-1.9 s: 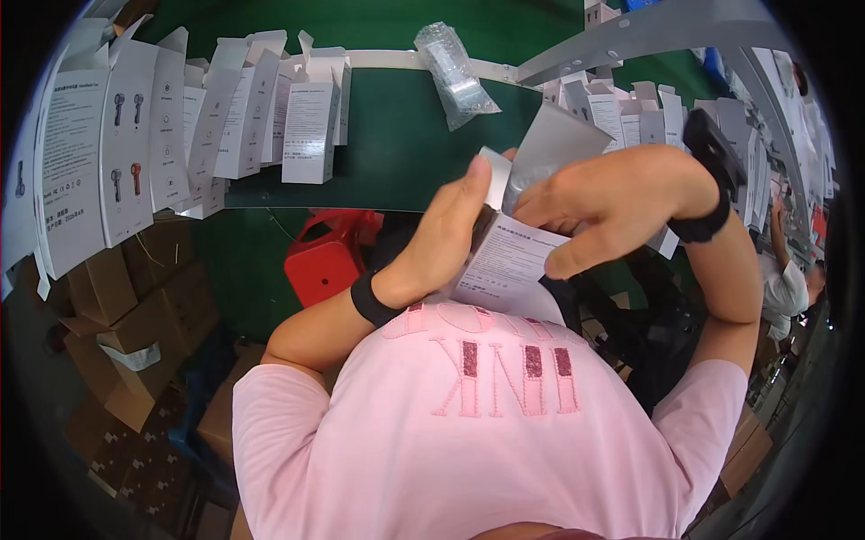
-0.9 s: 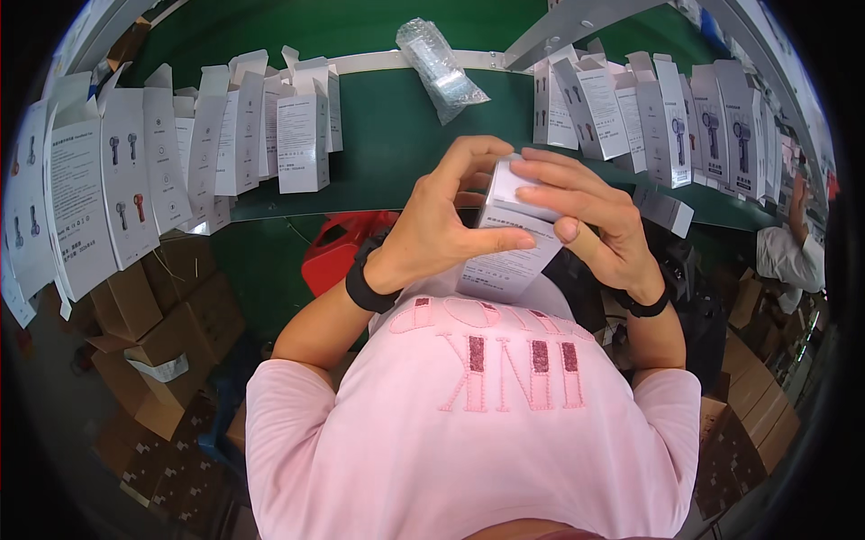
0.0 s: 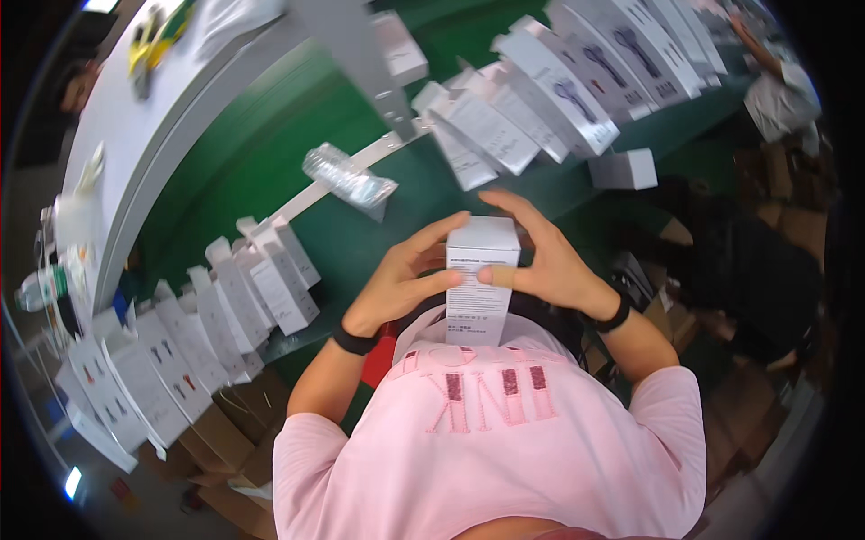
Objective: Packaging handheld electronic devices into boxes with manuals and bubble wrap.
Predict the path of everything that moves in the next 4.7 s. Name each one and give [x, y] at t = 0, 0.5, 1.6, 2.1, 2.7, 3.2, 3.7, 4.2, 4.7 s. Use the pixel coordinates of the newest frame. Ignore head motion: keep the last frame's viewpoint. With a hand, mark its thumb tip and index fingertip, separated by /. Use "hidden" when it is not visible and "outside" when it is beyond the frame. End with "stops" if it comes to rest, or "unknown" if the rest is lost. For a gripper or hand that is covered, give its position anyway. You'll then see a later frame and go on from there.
white fan box: [480, 277] [608, 181] [591, 185] hidden hidden hidden hidden hidden hidden
bubble-wrapped handheld fan: [350, 180] [350, 180] [350, 180] [350, 180] [350, 180] [369, 165] [409, 154] [395, 191] [404, 204]
open white fan box: [399, 47] [399, 47] [308, 105] [356, 299] [370, 306] [338, 243] [341, 229] [345, 232] [337, 238]
small clear accessory bag: hidden hidden hidden hidden [351, 177] [377, 252] stops
left hand: [462, 277]/[463, 216] [332, 85]/[325, 63] [345, 99]/[302, 104] [338, 272]/[367, 243] [384, 322]/[368, 297] [388, 267]/[331, 258] [381, 257]/[326, 244] [381, 258]/[327, 251] [372, 257]/[312, 254]
right hand: [487, 268]/[483, 208] [599, 197]/[627, 175] [633, 203]/[671, 177] [468, 217]/[448, 191] [347, 186]/[345, 143] [374, 180]/[378, 159] [418, 197]/[410, 152] [391, 220]/[378, 170] [377, 247]/[379, 167]

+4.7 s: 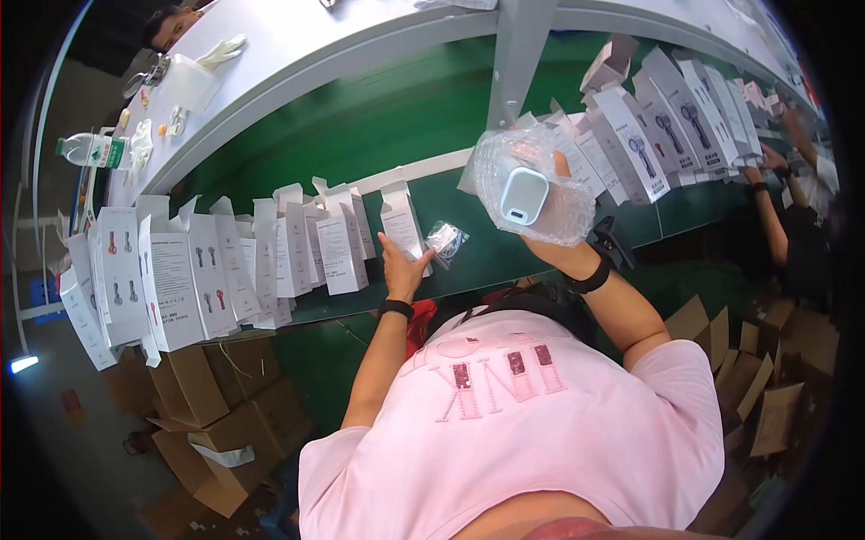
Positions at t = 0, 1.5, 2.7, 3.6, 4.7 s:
bubble-wrapped handheld fan: [527, 186] [522, 213] stops
open white fan box: [401, 227] [457, 212] [464, 223] stops
open white fan box: hidden [587, 61] [495, 46] hidden [613, 121]
left hand: [432, 252]/[376, 232] [523, 224]/[475, 199] [501, 74]/[500, 62] [506, 82]/[510, 68] [613, 137]/[608, 80]
right hand: [491, 216]/[512, 154] [735, 164]/[751, 155] [738, 183]/[746, 179] [746, 164]/[747, 159] [750, 174]/[750, 155]

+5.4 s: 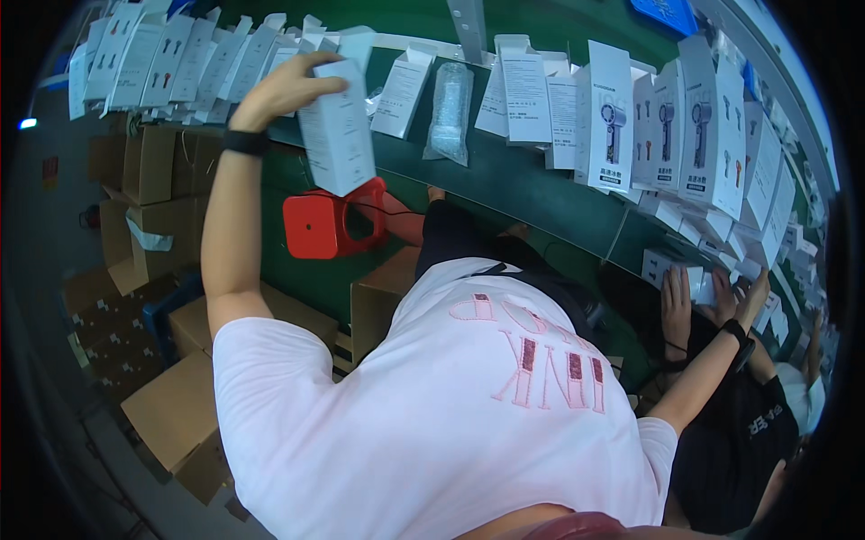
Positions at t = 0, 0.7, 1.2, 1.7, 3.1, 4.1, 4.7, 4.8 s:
open white fan box: [337, 121] [418, 94] [423, 82] stops
white fan box: [743, 270] [787, 309] [787, 309] [787, 309] hidden hidden hidden hidden
white fan box: [665, 271] [665, 271] [665, 266] [640, 273] [309, 107] [309, 94] [286, 81] [304, 69]
left hand: [343, 87]/[335, 61] [428, 83]/[417, 36] [581, 280]/[591, 255] [608, 317]/[672, 267] [294, 130]/[276, 60] [290, 125]/[260, 51] [257, 124]/[220, 40] [277, 101]/[234, 34]
right hand: [759, 266]/[748, 265] [740, 302]/[749, 300] [670, 278]/[702, 264] [672, 281]/[681, 281] [276, 47]/[290, 11] [282, 86]/[267, 41] [221, 89]/[226, 6] [255, 57]/outside

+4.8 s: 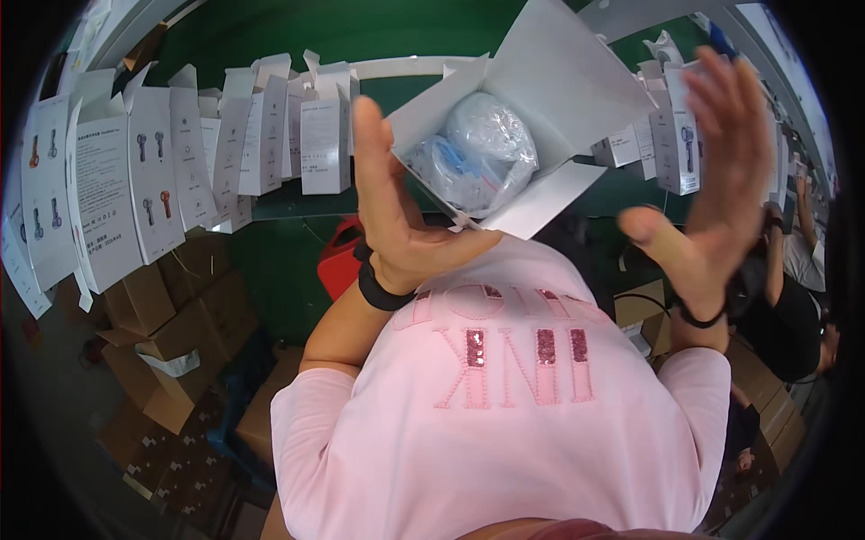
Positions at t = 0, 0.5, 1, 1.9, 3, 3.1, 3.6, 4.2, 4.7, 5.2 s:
white fan box: [480, 155] [623, 220] [638, 266] [710, 294] [681, 213] stops
white fan box: [722, 218] [722, 218] [722, 218] [722, 218] [719, 240] [721, 252] [737, 300] [621, 195] [501, 199] [513, 239]
left hand: [516, 225]/[379, 110] [642, 221]/[641, 145] [644, 298]/[644, 198] [698, 319]/[709, 249] [671, 215]/[691, 201] [672, 217]/[690, 200] [703, 318]/[749, 263] [612, 251]/[622, 115] [526, 224]/[543, 170] [525, 269]/[555, 212]
right hand: [620, 218]/[736, 65] [662, 173]/[655, 127] [670, 246]/[660, 222] [715, 296]/[716, 278] [718, 242]/[738, 241] [722, 254]/[742, 252] [738, 311]/[766, 279] [650, 226]/[659, 154] [551, 237]/[557, 171] [575, 257]/[558, 224]

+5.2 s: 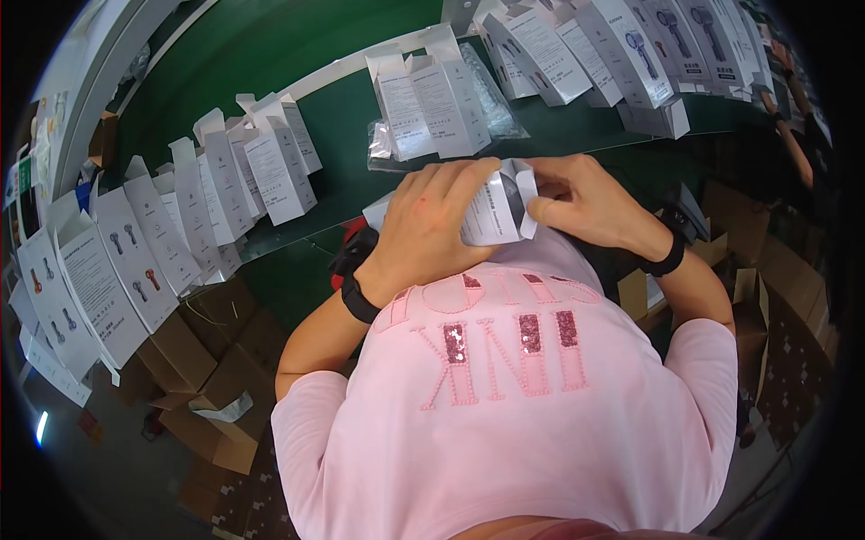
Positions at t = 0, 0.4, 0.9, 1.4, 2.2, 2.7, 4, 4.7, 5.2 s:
white fan box: [466, 207] [463, 179] [432, 169] [367, 165] [289, 136] [289, 95] [259, 92] [293, 117] [301, 199]
bubble-wrapped handheld fan: hidden [480, 172] [451, 165] hidden hidden [273, 60] [227, 29] [274, 7] outside
left hand: [489, 233]/[496, 165] [482, 225]/[429, 122] [477, 228]/[372, 127] [417, 181]/[328, 133] [313, 119]/[246, 129] [312, 73]/[244, 91] [280, 85]/[233, 81] [317, 102]/[248, 84] [342, 219]/[266, 208]
right hand: [536, 206]/[513, 175] [594, 137]/[559, 53] [572, 191]/[548, 202] [451, 152]/[433, 127] outside/[242, 8] [272, 49]/[268, 43] [223, 30]/[221, 15] outside outside

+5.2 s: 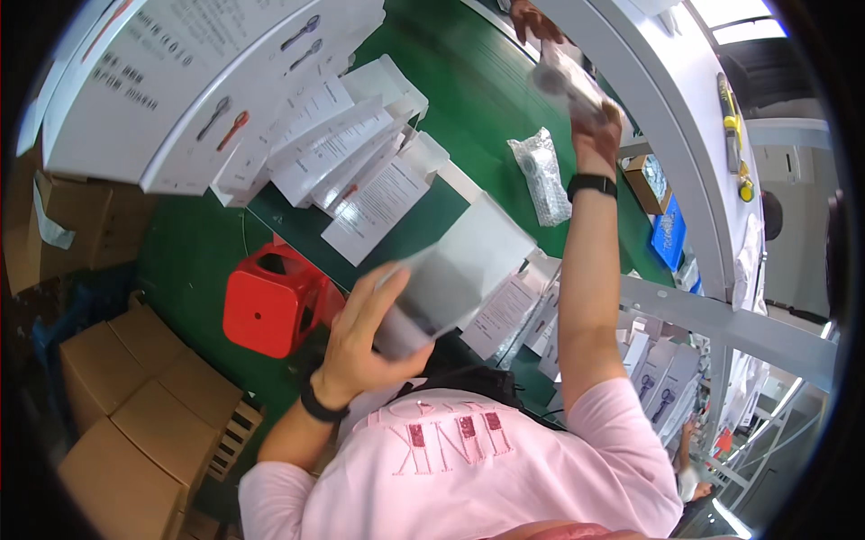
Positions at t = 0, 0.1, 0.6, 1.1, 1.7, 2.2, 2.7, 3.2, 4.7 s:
white fan box: [432, 297] [413, 314] [391, 292] [434, 244] [422, 253] [403, 241] stops
bubble-wrapped handheld fan: [541, 175] [541, 175] [541, 175] [551, 202] [517, 285] stops
open white fan box: hidden hidden [595, 190] [595, 190] [576, 189] [577, 157] [549, 366] [565, 405] [666, 322]
bubble-wrapped handheld fan: hidden hidden hidden hidden hidden hidden hidden [640, 327] [586, 196]
left hand: [421, 335]/[406, 264] [402, 356]/[381, 290] [390, 334]/[373, 267] [431, 280]/[427, 212] [417, 296]/[415, 229] [478, 279]/[458, 196] [519, 381]/[545, 319] [547, 425]/[545, 375] [575, 196]/[577, 173]
right hand: [605, 100]/[596, 88] [593, 90]/[586, 81] [541, 118]/[583, 119] [548, 246]/[560, 223] [522, 228]/[552, 177] [561, 186]/[598, 179] [510, 370]/[596, 354] [532, 431]/[592, 414] [661, 338]/[663, 338]

